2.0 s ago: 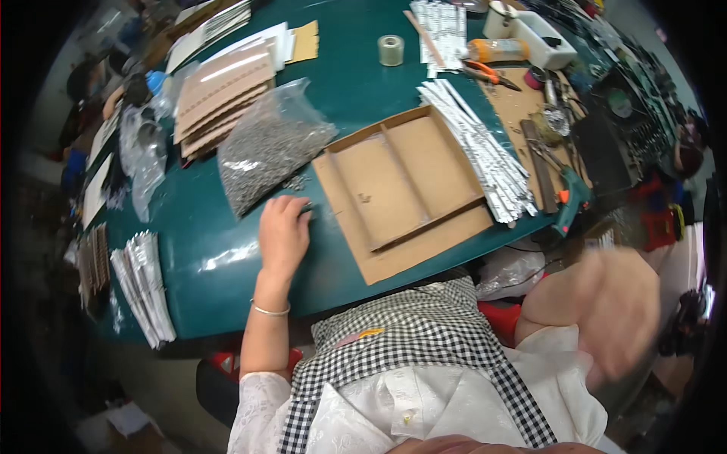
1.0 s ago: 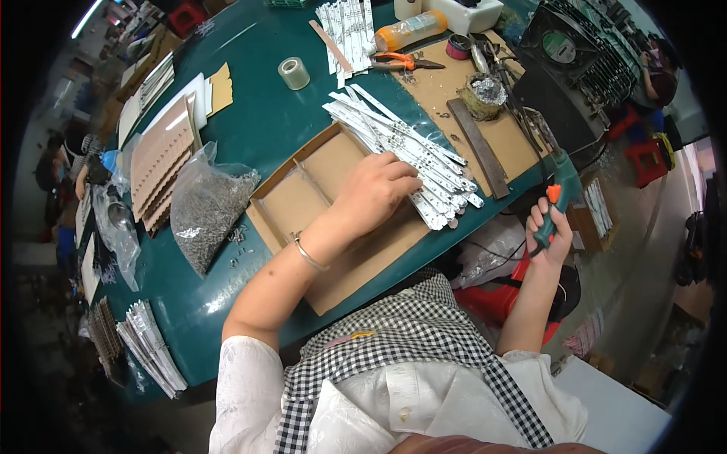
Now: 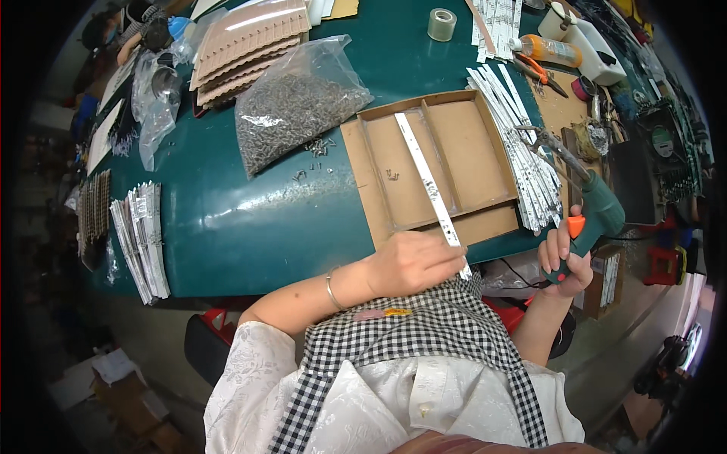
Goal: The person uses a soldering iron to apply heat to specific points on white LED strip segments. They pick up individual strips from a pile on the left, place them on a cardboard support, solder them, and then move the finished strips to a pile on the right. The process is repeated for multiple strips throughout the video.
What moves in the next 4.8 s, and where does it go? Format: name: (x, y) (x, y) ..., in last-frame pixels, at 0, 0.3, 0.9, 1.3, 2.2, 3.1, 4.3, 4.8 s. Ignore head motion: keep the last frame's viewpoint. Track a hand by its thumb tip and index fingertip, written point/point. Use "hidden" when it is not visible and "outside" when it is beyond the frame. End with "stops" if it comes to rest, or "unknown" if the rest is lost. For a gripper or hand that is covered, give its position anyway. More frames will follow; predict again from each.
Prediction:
green soldering gun: (596, 207) (589, 197) (562, 180) (500, 163) (458, 174) (522, 196) (517, 202) (526, 211)
left hand: (452, 272)/(461, 261) (400, 185)/(397, 179) (401, 173)/(406, 166) (428, 221)/(420, 206) (416, 225)/(417, 212) (409, 191)/(411, 183) stops
right hand: (574, 258)/(572, 200) (563, 251)/(562, 195) (522, 223)/(531, 178) (454, 211)/(467, 174) (428, 218)/(433, 201) (486, 240)/(498, 213) (484, 251)/(496, 210) (508, 259)/(511, 222)

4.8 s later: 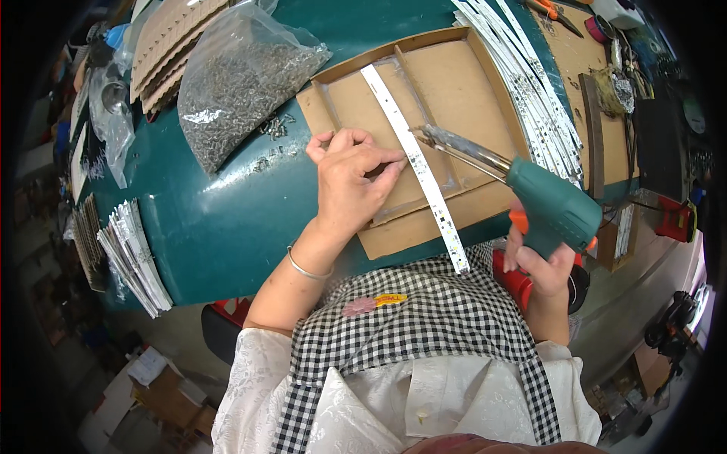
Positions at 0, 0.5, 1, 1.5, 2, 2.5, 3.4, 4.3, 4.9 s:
green soldering gun: (545, 201) (539, 209) (536, 209) (536, 208) (537, 209) (602, 198) (613, 170) (547, 209) (545, 207)
right hand: (520, 249)/(523, 196) (512, 259)/(519, 213) (511, 256)/(520, 207) (510, 253)/(521, 206) (510, 250)/(520, 211) (563, 253)/(568, 188) (570, 179)/(591, 176) (518, 261)/(527, 213) (518, 258)/(526, 213)

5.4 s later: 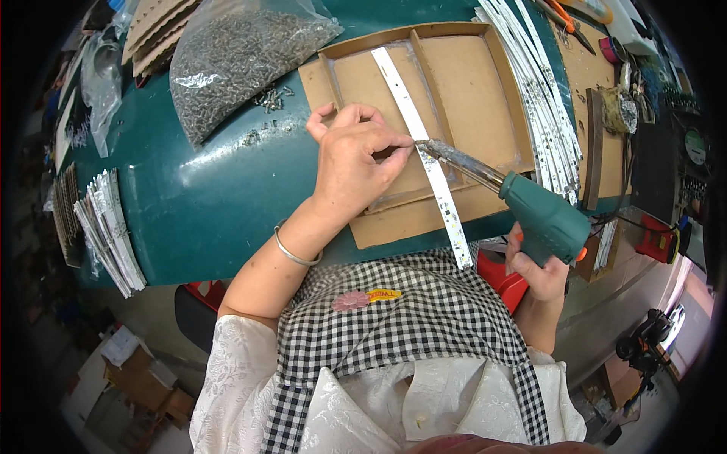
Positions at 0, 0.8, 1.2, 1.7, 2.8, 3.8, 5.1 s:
green soldering gun: (540, 212) (618, 225) (632, 208) (606, 169) (611, 205) (556, 199) (561, 167)
white LED strip: (426, 153) (426, 153) (426, 153) (426, 153) (186, 208) stops
white LED strip: hidden hidden hidden hidden (473, 136) (439, 144) (448, 166)
left hand: (405, 149)/(408, 146) (404, 149)/(406, 146) (398, 150)/(401, 143) (395, 160)/(396, 148) (208, 238)/(217, 226) (366, 124)/(363, 125) (438, 198)/(441, 191)
right hand: (513, 261)/(523, 216) (572, 265)/(593, 201) (583, 201)/(609, 196) (565, 176)/(588, 177) (549, 229)/(584, 194) (505, 221)/(528, 188) (492, 209)/(522, 161)

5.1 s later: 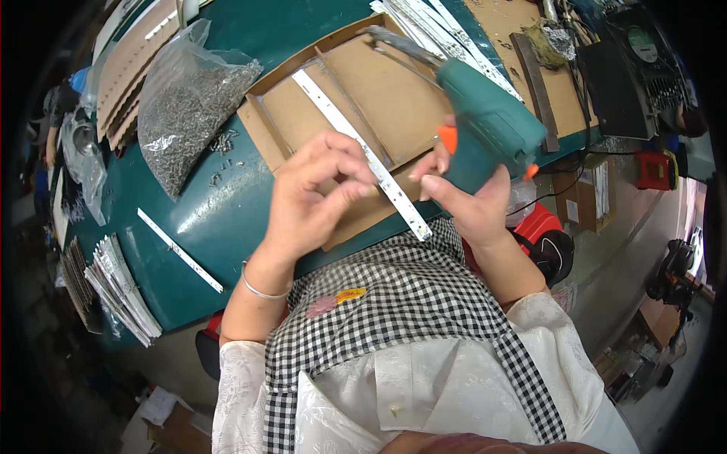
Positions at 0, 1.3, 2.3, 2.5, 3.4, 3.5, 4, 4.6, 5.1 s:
green soldering gun: (483, 116) (423, 123) (419, 121) (417, 122) (415, 125) (416, 125) (413, 124) (491, 161) (481, 169)
left hand: (367, 184)/(364, 178) (340, 150)/(340, 142) (340, 147)/(341, 143) (341, 147)/(342, 143) (338, 147)/(339, 142) (338, 147)/(340, 142) (340, 150)/(344, 141) stops
right hand: (424, 180)/(441, 125) (400, 174)/(401, 148) (397, 172)/(391, 156) (396, 172)/(392, 156) (395, 174)/(393, 156) (395, 174)/(393, 157) (394, 173)/(393, 157) (469, 213)/(471, 168) (464, 221)/(465, 183)

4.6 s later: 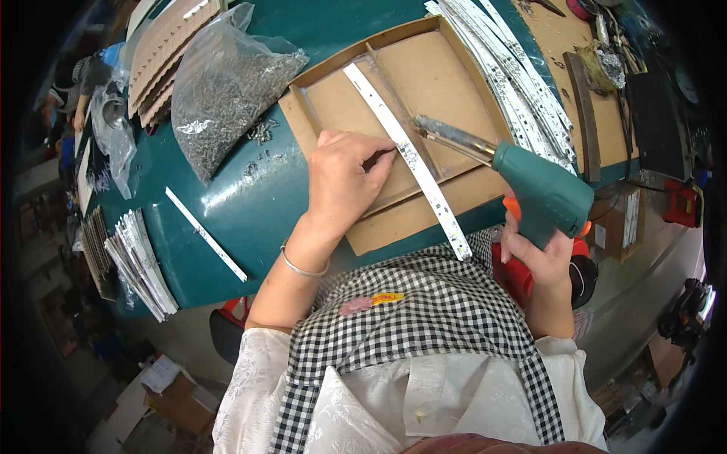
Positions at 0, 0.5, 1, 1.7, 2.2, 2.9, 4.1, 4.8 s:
green soldering gun: (536, 185) (524, 191) (524, 194) (526, 193) (527, 192) (563, 182) (601, 149) (626, 147)
white LED strip: (410, 155) (410, 155) (410, 155) (410, 155) (410, 155) (410, 155) (408, 156) (223, 190)
left hand: (387, 152)/(389, 145) (388, 151)/(389, 150) (388, 154)/(388, 152) (386, 153)/(389, 150) (387, 154)/(389, 151) (387, 152)/(388, 151) (424, 236)/(446, 214) (314, 282)/(319, 250)
right hand: (507, 236)/(516, 189) (501, 242)/(507, 203) (502, 240)/(507, 215) (506, 241)/(510, 202) (505, 239)/(510, 216) (531, 234)/(541, 176) (544, 166)/(567, 159) (570, 168)/(600, 141)

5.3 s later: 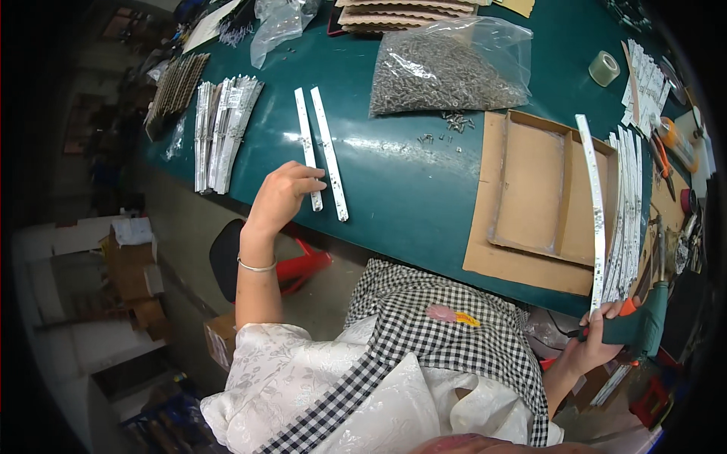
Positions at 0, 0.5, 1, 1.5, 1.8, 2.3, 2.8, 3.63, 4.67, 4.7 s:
green soldering gun: (647, 309) (609, 299) (585, 310) (628, 290) (607, 264) (607, 266) (604, 248) (588, 240) (590, 242) (592, 245)
white LED strip: (596, 210) (567, 210) (549, 225) (562, 230) (562, 230) (562, 230) (562, 230) (553, 229) stops
left hand: (306, 189)/(320, 186) (344, 183)/(354, 173) (449, 151)/(453, 138) (536, 240)/(550, 213) (549, 268)/(559, 224) (549, 267)/(560, 228) (538, 257)/(544, 250) (536, 214)/(539, 210) stops
right hand: (598, 311)/(632, 295) (555, 302)/(597, 284) (525, 320)/(569, 293) (565, 289)/(608, 263) (545, 278)/(575, 248) (542, 278)/(578, 240) (550, 263)/(586, 235) (550, 259)/(559, 249) (552, 257)/(556, 252) (554, 261)/(558, 255)

